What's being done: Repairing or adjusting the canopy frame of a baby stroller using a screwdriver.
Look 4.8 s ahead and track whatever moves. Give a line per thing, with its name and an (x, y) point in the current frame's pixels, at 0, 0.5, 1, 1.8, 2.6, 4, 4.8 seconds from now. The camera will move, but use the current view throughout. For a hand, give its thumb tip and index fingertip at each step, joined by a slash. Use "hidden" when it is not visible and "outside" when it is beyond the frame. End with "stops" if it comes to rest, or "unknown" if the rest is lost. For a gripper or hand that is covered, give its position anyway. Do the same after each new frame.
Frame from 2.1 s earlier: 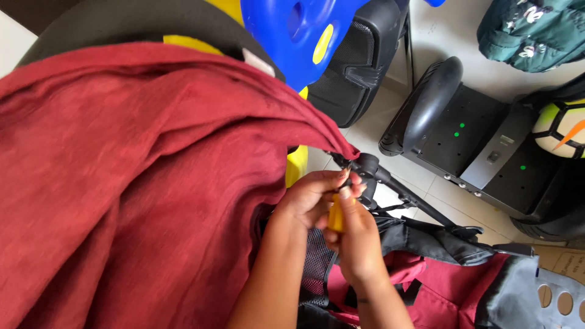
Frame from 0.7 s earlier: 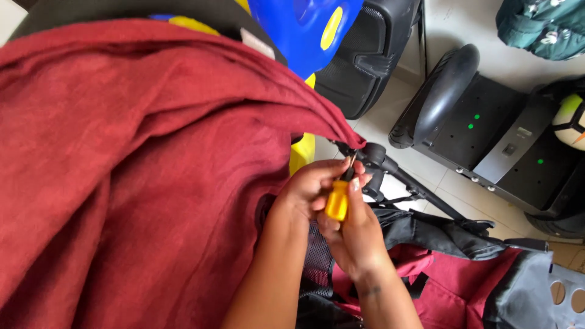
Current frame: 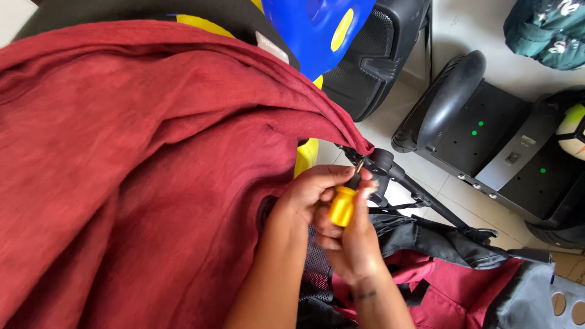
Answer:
yellow-handled screwdriver: (346, 199) (357, 199) (356, 201) (352, 202) (347, 199) (353, 207) (367, 200)
left hand: (347, 171)/(360, 180) (355, 168)/(375, 178) (355, 176)/(367, 181) (358, 176)/(371, 175) (349, 173)/(364, 177) (353, 175)/(364, 183) (349, 161)/(363, 168)
right hand: (368, 187)/(330, 200) (375, 187)/(349, 199) (350, 200)/(339, 213) (360, 198)/(340, 210) (362, 190)/(337, 201) (354, 203)/(340, 207) (379, 196)/(379, 203)

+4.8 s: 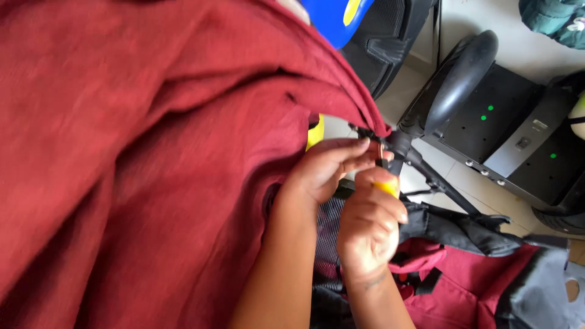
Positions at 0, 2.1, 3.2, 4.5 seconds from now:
yellow-handled screwdriver: (384, 181) hidden outside outside
baby stroller with red canopy: (178, 151) (213, 216) (448, 324) (387, 236)

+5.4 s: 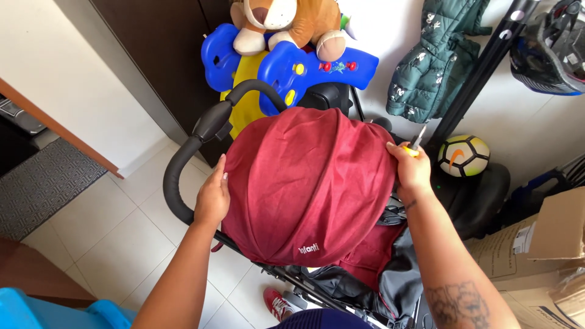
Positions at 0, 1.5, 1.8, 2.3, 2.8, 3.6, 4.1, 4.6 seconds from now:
yellow-handled screwdriver: (411, 148) (379, 123) (371, 129) (418, 229) (385, 283) (384, 276) (358, 146) (345, 138)
baby stroller with red canopy: (306, 187) (304, 196) (265, 195) (249, 174) (244, 177) (244, 176) (249, 182) (227, 170)
left hand: (225, 175)/(223, 154) (268, 179)/(254, 158) (361, 228)/(357, 196) (359, 214)/(361, 198) (336, 201)/(336, 184) (219, 144)/(216, 137) (220, 149)/(217, 139) (307, 202)/(307, 195)
right hand: (390, 145)/(400, 150) (370, 130)/(362, 129) (369, 114)/(358, 121) (409, 223)/(405, 231) (377, 286)/(382, 286) (372, 273)/(377, 283) (352, 150)/(352, 144) (336, 143)/(339, 138)

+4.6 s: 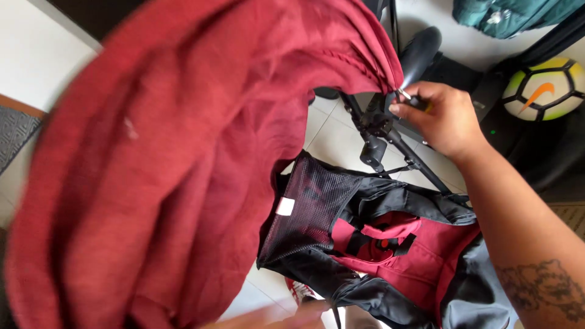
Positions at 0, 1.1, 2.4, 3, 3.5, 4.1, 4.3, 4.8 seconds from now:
yellow-handled screwdriver: (416, 101) (403, 170) (401, 164) (403, 164) (402, 156) (401, 146) (404, 155) (416, 155)
baby stroller with red canopy: (183, 155) (183, 155) (183, 155) (183, 155) (183, 155) (183, 155) (183, 155) (218, 106)
left hand: (352, 306)/(353, 291) (393, 127)/(406, 110) (389, 142)/(409, 113) (391, 143)/(413, 113) (416, 151)/(397, 108) (391, 134)/(395, 128) (374, 130)/(375, 127) (395, 78)/(382, 87)
right hand: (396, 110)/(402, 99) (418, 156)/(395, 154) (403, 154)/(396, 149) (405, 154)/(396, 149) (406, 163)/(385, 151) (408, 156)/(391, 149) (417, 153)/(399, 145) (428, 152)/(416, 149)

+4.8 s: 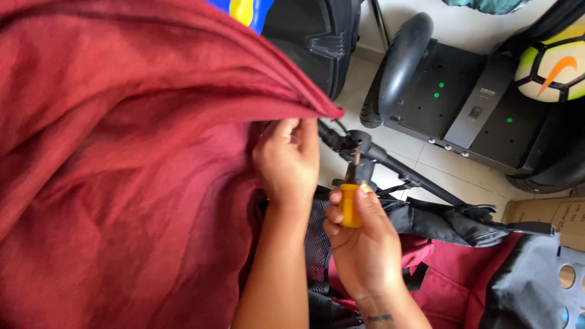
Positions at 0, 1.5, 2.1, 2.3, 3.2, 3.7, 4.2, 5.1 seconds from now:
yellow-handled screwdriver: (351, 196) (355, 192) (347, 203) (331, 202) (313, 196) (330, 205) (332, 198) (314, 191)
baby stroller with red canopy: (151, 160) (106, 263) (106, 263) (106, 263) (134, 268) (157, 265) (191, 211) (196, 219)
left hand: (309, 112)/(300, 122) (361, 168)/(364, 166) (295, 250)/(306, 235) outside outside (251, 156)/(257, 123) (296, 126)/(304, 132) (276, 142)/(312, 135)
right hand: (364, 191)/(350, 188) (341, 192)/(350, 176) (362, 198)/(340, 195) (347, 192)/(320, 203) (310, 179)/(306, 192) (341, 201)/(317, 190) (342, 190)/(327, 174) (299, 188)/(311, 166)

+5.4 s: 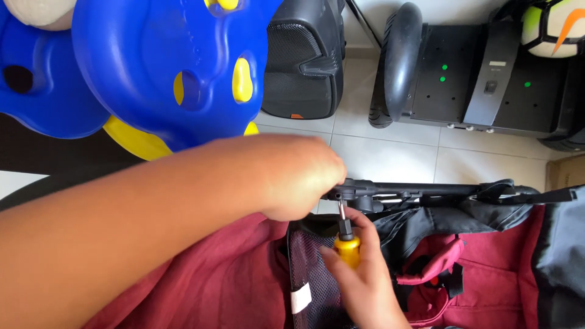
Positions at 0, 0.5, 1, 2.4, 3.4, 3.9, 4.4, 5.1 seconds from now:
yellow-handled screwdriver: (346, 243) (348, 246) (342, 247) (332, 261) (340, 249) (355, 232) (362, 238) (345, 246)
baby stroller with red canopy: (229, 279) (228, 284) (223, 294) (192, 296) stops
left hand: (289, 208)/(305, 201) (303, 199)/(310, 200) (298, 201)/(318, 206) (331, 210)/(336, 216) (334, 211)/(346, 205) (349, 197)/(357, 195) (354, 206)/(358, 199) (345, 212)/(347, 207)
right hand: (329, 249)/(347, 213) (339, 261)/(345, 222) (327, 242)/(326, 224) (344, 282)/(325, 273) (353, 258)/(335, 249) (352, 251)/(353, 238) (366, 254)/(360, 248) (360, 250)/(349, 245)

